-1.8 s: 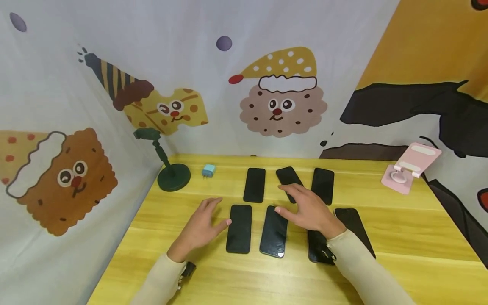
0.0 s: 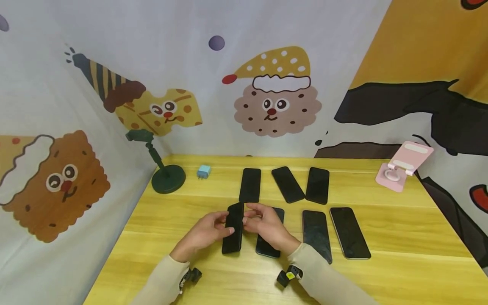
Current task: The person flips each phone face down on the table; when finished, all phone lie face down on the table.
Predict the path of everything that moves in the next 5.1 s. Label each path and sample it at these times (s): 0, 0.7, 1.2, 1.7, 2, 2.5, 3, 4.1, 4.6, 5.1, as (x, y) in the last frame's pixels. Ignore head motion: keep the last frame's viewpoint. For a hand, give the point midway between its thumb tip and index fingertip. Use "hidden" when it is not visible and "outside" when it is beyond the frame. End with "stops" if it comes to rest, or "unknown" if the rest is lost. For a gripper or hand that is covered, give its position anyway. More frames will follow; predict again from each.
black phone: (233, 228) (228, 227) (223, 226) (219, 225) (219, 223) (223, 220) (226, 220) (228, 229) stops
left hand: (232, 222) (234, 217) (226, 217) (217, 218) (214, 217) (216, 215) (216, 215) (218, 220) (220, 217) (240, 216)
right hand: (245, 213) (234, 213) (227, 219) (229, 218) (231, 215) (233, 211) (235, 211) (235, 217) (239, 215) (260, 211)

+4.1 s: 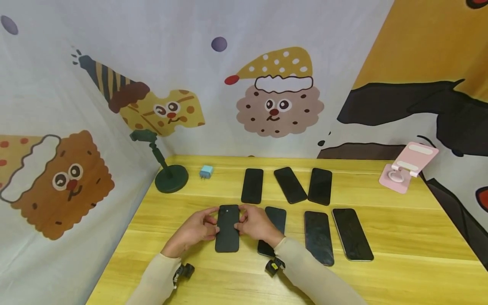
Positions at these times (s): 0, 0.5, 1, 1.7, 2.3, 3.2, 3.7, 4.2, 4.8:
light blue phone: (276, 223) (276, 223) (276, 223) (276, 233) (279, 236) (270, 227) (262, 227) (261, 224) (268, 226)
left hand: (220, 219) (222, 217) (242, 216) (267, 227) (270, 228) (271, 219) (263, 218) (255, 215) (259, 215)
right hand: (237, 216) (241, 215) (262, 211) (286, 219) (290, 217) (273, 215) (267, 221) (273, 216) (277, 212)

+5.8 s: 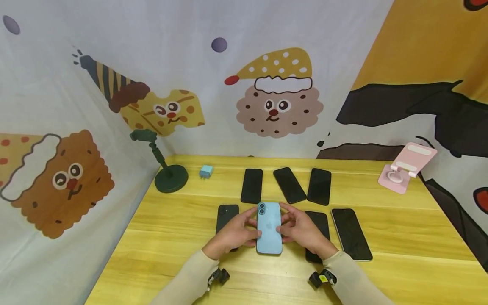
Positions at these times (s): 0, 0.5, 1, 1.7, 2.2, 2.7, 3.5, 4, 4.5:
pink phone: (319, 225) (319, 225) (319, 225) (319, 225) (319, 225) (319, 235) (318, 229) (311, 226) (308, 229)
left hand: (262, 220) (262, 220) (263, 220) (292, 222) (307, 228) (313, 232) (313, 231) (314, 226) (310, 222)
right hand: (279, 216) (279, 219) (282, 220) (313, 220) (332, 225) (334, 222) (333, 217) (315, 219) (309, 224)

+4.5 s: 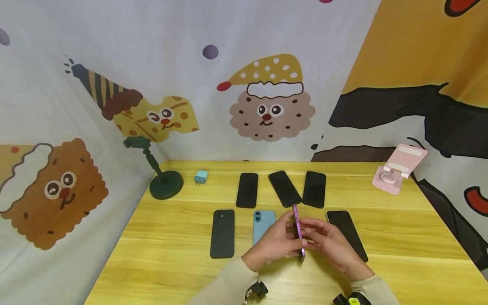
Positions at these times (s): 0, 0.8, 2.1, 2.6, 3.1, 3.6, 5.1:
left hand: (304, 225) (288, 220) (294, 222) (295, 226) (294, 227) (298, 225) (344, 241)
right hand: (304, 227) (308, 221) (311, 219) (313, 225) (313, 227) (317, 225) (359, 222)

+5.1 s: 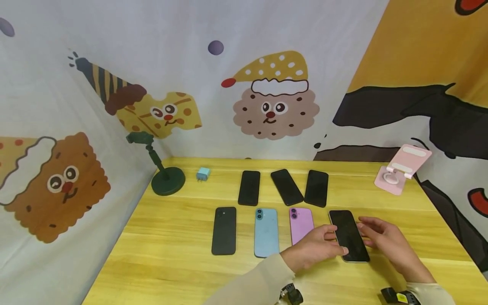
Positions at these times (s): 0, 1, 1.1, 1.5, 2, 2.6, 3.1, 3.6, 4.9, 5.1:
white phone: (349, 236) (350, 234) (348, 233) (342, 233) (340, 233) (335, 234) (340, 230) (340, 229) (341, 233) (341, 235)
left hand: (346, 241) (348, 233) (347, 229) (349, 229) (349, 232) (337, 230) stops
right hand: (361, 222) (355, 222) (353, 221) (345, 222) (343, 221) (348, 223) (351, 218) (349, 219) (353, 224) (354, 225)

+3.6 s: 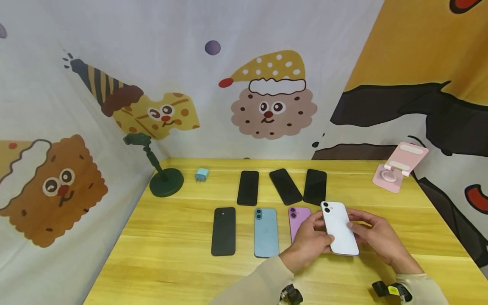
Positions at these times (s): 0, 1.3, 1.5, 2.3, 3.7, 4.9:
left hand: (333, 225) (335, 228) (335, 228) (330, 223) (255, 185) (251, 183)
right hand: (348, 217) (352, 223) (353, 224) (348, 217) (273, 188) (261, 182)

